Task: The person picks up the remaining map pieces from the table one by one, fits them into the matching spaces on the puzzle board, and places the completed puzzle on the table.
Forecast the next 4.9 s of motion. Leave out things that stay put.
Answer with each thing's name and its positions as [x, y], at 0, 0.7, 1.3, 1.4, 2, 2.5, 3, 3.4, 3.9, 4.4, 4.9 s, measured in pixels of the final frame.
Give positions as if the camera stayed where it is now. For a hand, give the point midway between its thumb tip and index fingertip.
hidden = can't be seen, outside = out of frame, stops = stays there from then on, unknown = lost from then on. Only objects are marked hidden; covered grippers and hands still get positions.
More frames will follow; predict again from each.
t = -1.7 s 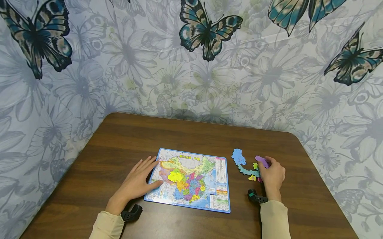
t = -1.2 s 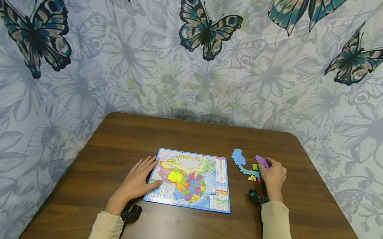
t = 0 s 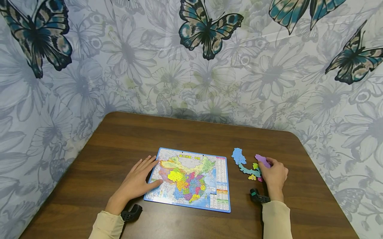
large purple map puzzle piece: [263, 161] [263, 159] [262, 156] [261, 155] [259, 151] [254, 148] [249, 146] [242, 146] [233, 146] [226, 147] [219, 148]
right hand: [265, 162] [265, 160] [263, 156] [263, 155] [260, 151] [255, 148] [250, 147] [243, 147] [232, 148] [224, 148] [218, 149]

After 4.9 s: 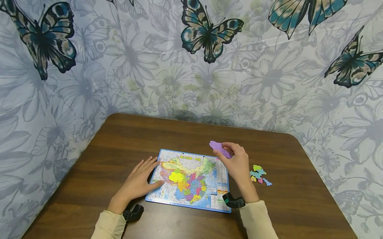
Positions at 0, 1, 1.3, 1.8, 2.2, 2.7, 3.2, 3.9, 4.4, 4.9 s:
large purple map puzzle piece: [220, 149] [199, 156] [194, 160] [187, 164] [182, 166] [178, 170] [173, 174] [172, 177] stops
right hand: [218, 150] [197, 158] [192, 161] [185, 166] [180, 168] [175, 172] [171, 175] [171, 179] [172, 180] [169, 180]

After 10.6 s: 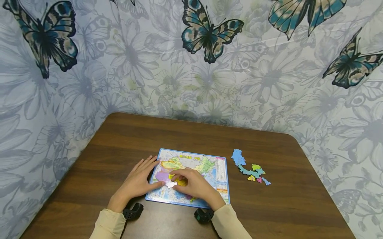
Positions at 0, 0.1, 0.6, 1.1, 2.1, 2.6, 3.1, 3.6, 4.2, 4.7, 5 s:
right hand: [170, 183] [170, 184] [169, 180] [170, 179] [172, 178] [174, 177] [178, 173] [187, 167] [199, 160] [209, 156] [213, 155]

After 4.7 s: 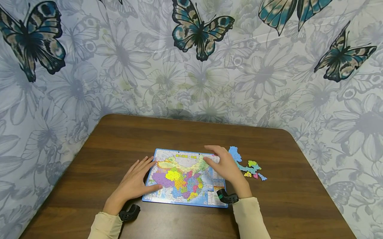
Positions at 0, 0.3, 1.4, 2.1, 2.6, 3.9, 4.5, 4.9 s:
right hand: [204, 154] [209, 153] [228, 148] [236, 151] [235, 154] [235, 155] [234, 153] [231, 153]

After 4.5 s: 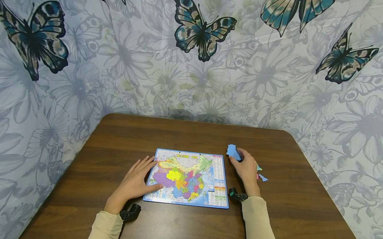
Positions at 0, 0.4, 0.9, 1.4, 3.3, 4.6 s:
large light blue map puzzle piece: [233, 152] [231, 151] [227, 150] [222, 150] [206, 154] [189, 164]
right hand: [234, 154] [232, 153] [227, 152] [223, 152] [209, 156] [191, 165]

